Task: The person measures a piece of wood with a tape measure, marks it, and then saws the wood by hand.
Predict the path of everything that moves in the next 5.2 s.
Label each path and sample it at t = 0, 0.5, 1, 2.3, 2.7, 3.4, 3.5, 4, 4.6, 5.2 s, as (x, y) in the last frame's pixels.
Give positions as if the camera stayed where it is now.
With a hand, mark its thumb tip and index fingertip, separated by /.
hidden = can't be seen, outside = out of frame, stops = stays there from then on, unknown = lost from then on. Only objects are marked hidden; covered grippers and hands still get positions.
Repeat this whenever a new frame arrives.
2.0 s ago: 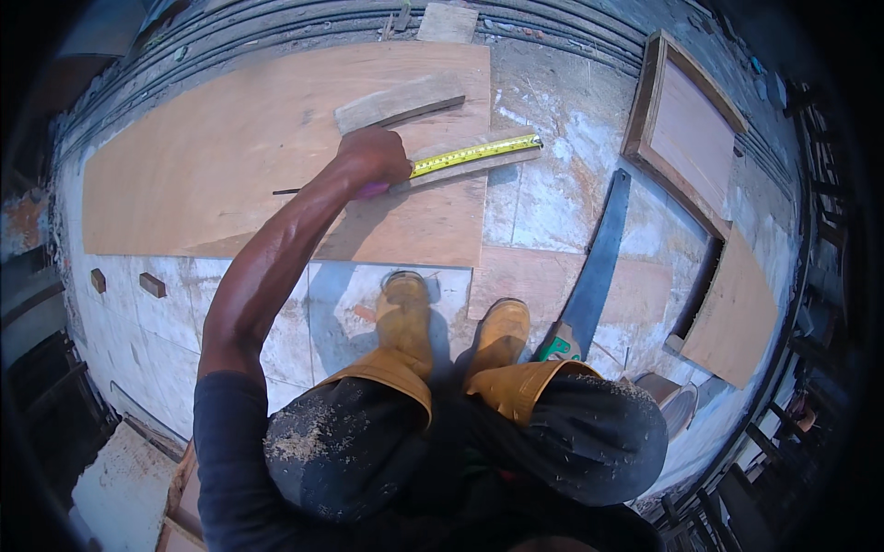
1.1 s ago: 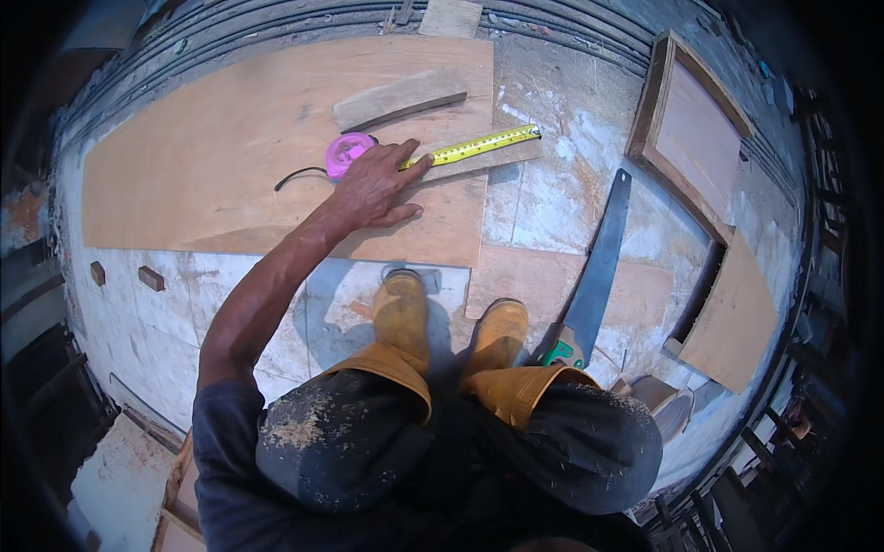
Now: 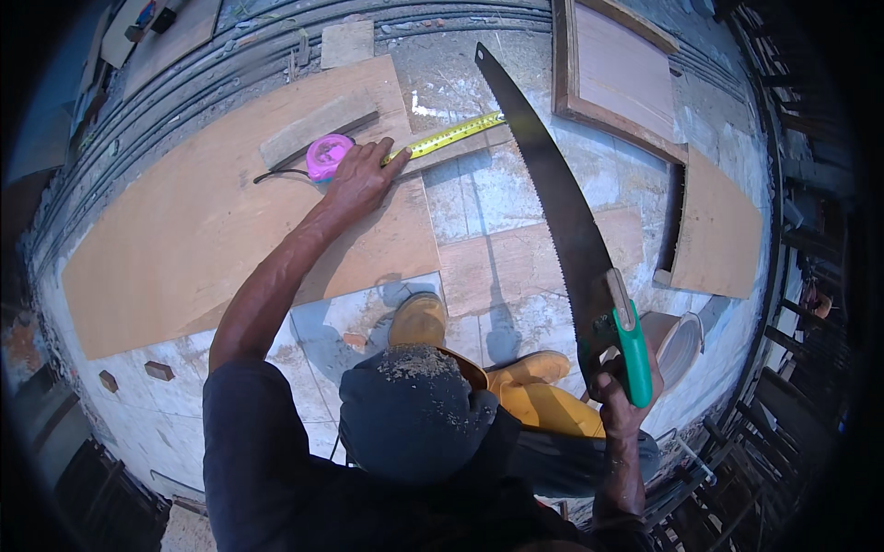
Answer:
pink tape measure: (329, 156) (331, 157) (330, 159) (330, 162) (331, 159) (326, 165) (318, 164) (209, 284) stops
hand saw with green handle: (580, 248) (493, 264) (491, 263) (508, 273) (520, 284) (592, 241) (586, 230) (552, 234) (550, 225) (502, 214)
left hand: (386, 173)/(405, 150) (388, 176)/(410, 149) (390, 174)/(408, 150) (393, 173)/(410, 146) (395, 175)/(412, 146) (379, 155)/(394, 128) (365, 146)/(376, 118) (226, 229)/(221, 209) (341, 204)/(328, 174) (410, 149)/(402, 145)
right hand: (602, 377)/(626, 325) (528, 387)/(549, 330) (530, 386)/(550, 328) (552, 408)/(571, 350) (566, 416)/(583, 356) (574, 369)/(610, 334) (562, 339)/(598, 306) (536, 326)/(548, 284) (523, 324)/(547, 283) (500, 329)/(533, 280)

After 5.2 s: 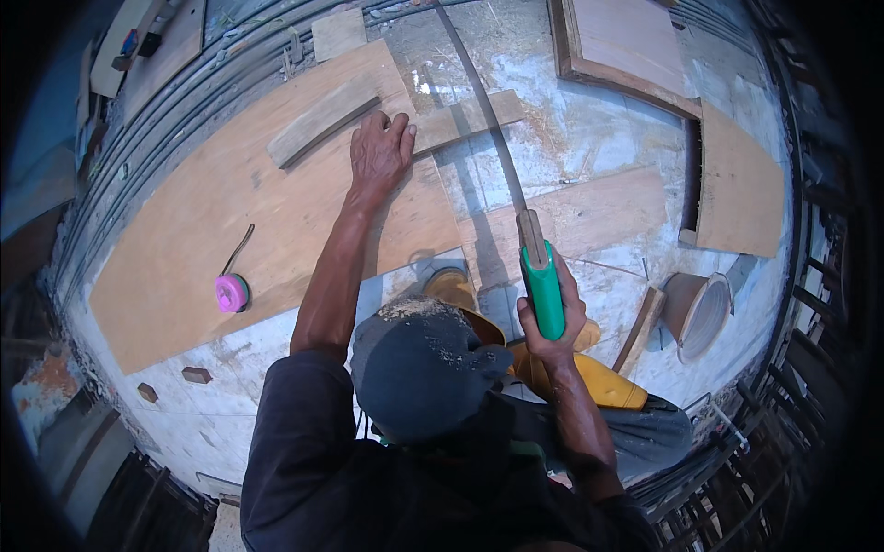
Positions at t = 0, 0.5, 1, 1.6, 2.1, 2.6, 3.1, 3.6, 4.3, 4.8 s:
hand saw with green handle: (514, 186) (508, 174) (537, 188) (510, 177) (486, 180) (486, 201) (457, 192) (463, 200) (484, 248) (486, 247)
short wooden plank: (449, 123) (417, 130) (437, 131) (422, 126) (424, 121) (418, 127) stops
left hand: (414, 131)/(406, 127) (419, 154)/(404, 142) (419, 133)/(447, 118) (425, 150)/(408, 115) (424, 120)/(403, 120) (403, 120)/(396, 126) (410, 114)/(403, 117) (406, 109)/(395, 116) stops
right hand: (522, 303)/(551, 251) (523, 282)/(547, 230) (538, 295)/(566, 247) (522, 288)/(545, 237) (510, 292)/(530, 234) (516, 315)/(536, 250) (488, 318)/(509, 252) (489, 329)/(509, 266) (524, 389)/(545, 322) (538, 386)/(551, 317)

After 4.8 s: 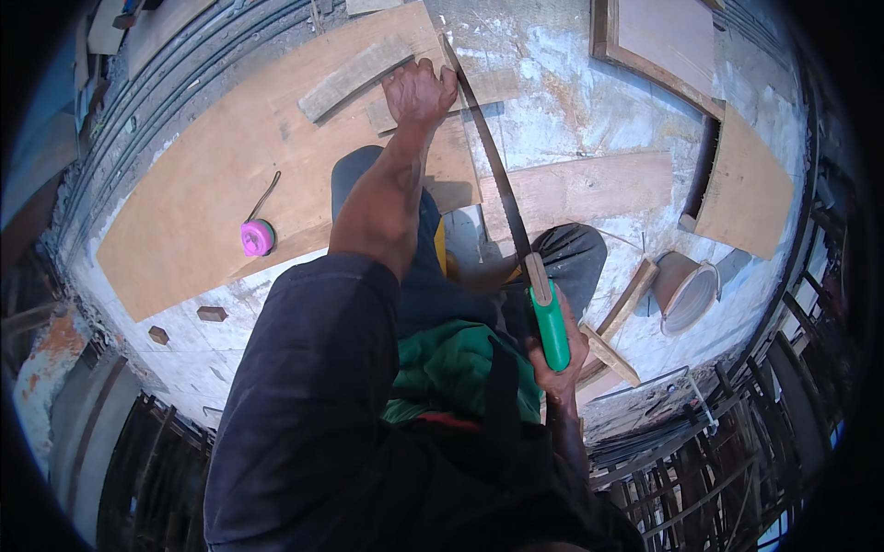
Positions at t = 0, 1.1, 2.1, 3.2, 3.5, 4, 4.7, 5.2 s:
hand saw with green handle: (511, 214) (493, 152) (481, 120) (524, 220) (487, 144) (489, 172) (494, 164) (487, 155)
short wooden plank: (456, 91) (448, 89) (456, 86) (438, 86) (436, 92) (444, 86) (452, 90) (453, 91)
left hand: (446, 69)/(429, 71) (440, 71)/(435, 76) (438, 73)/(433, 77) (432, 68)/(413, 73) (427, 72)/(409, 80) (428, 81)/(423, 84) (438, 74)/(431, 75) (436, 78)/(431, 80)
right hand: (540, 338)/(559, 283) (525, 269)/(537, 211) (511, 250)/(519, 197) (518, 324)/(542, 271) (483, 264)/(507, 213) (517, 293)/(531, 237) (524, 291)/(537, 232) (516, 279)/(532, 227)

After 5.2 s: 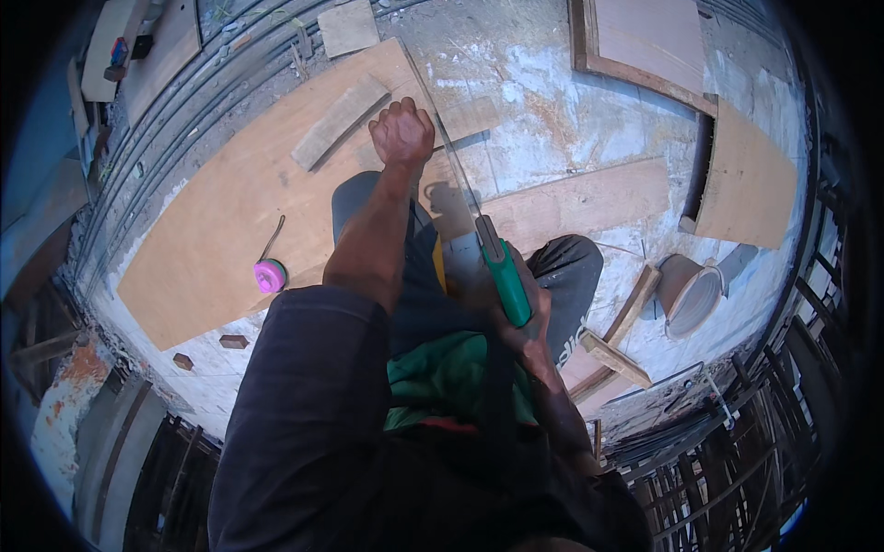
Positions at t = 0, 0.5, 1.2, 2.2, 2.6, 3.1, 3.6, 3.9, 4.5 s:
hand saw with green handle: (470, 193) (470, 181) (497, 245) (470, 168) (477, 188) (471, 167) (467, 174) (482, 202) (477, 197)
right hand: (504, 309)/(516, 259) (505, 300)/(513, 244) (529, 357)/(541, 302) (507, 284)/(516, 228) (519, 302)/(527, 249) (508, 290)/(517, 234) (508, 288)/(515, 233) (523, 320)/(531, 262) (517, 308)/(526, 253)

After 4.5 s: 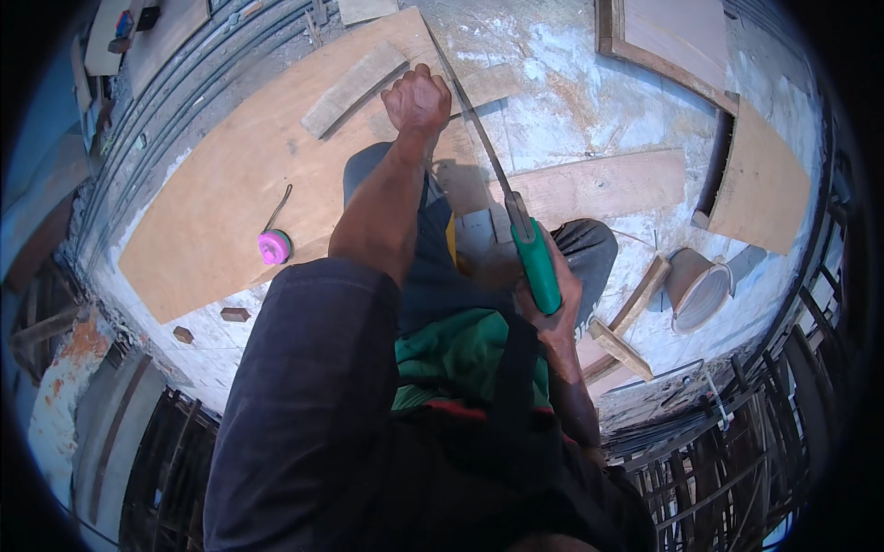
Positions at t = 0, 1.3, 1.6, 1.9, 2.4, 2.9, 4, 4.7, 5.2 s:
hand saw with green handle: (499, 172) (495, 173) (499, 162) (518, 234) (507, 213) (501, 176) (496, 171) (497, 158) (488, 141)
right hand: (535, 291)/(547, 234) (529, 299)/(541, 241) (531, 273)/(542, 214) (543, 340)/(558, 287) (529, 322)/(547, 269) (524, 301)/(539, 244) (519, 296)/(537, 237) (519, 272)/(533, 214) (506, 241)/(522, 186)

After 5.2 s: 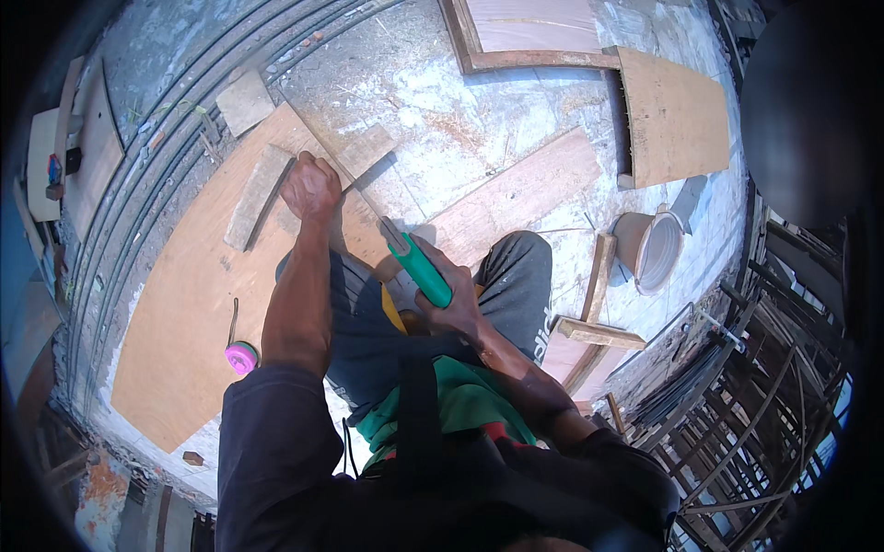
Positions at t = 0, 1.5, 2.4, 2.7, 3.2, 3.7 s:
hand saw with green handle: (373, 210) (420, 255) (438, 280) (403, 243) (423, 268) (438, 274)
left hand: (318, 160)/(316, 166) (332, 174)/(329, 180) (319, 161)/(316, 169) stops
right hand: (424, 290)/(418, 236) (486, 343)/(480, 287) (503, 365)/(489, 308) (470, 337)/(460, 280) (495, 366)/(479, 309) (508, 357)/(490, 299)

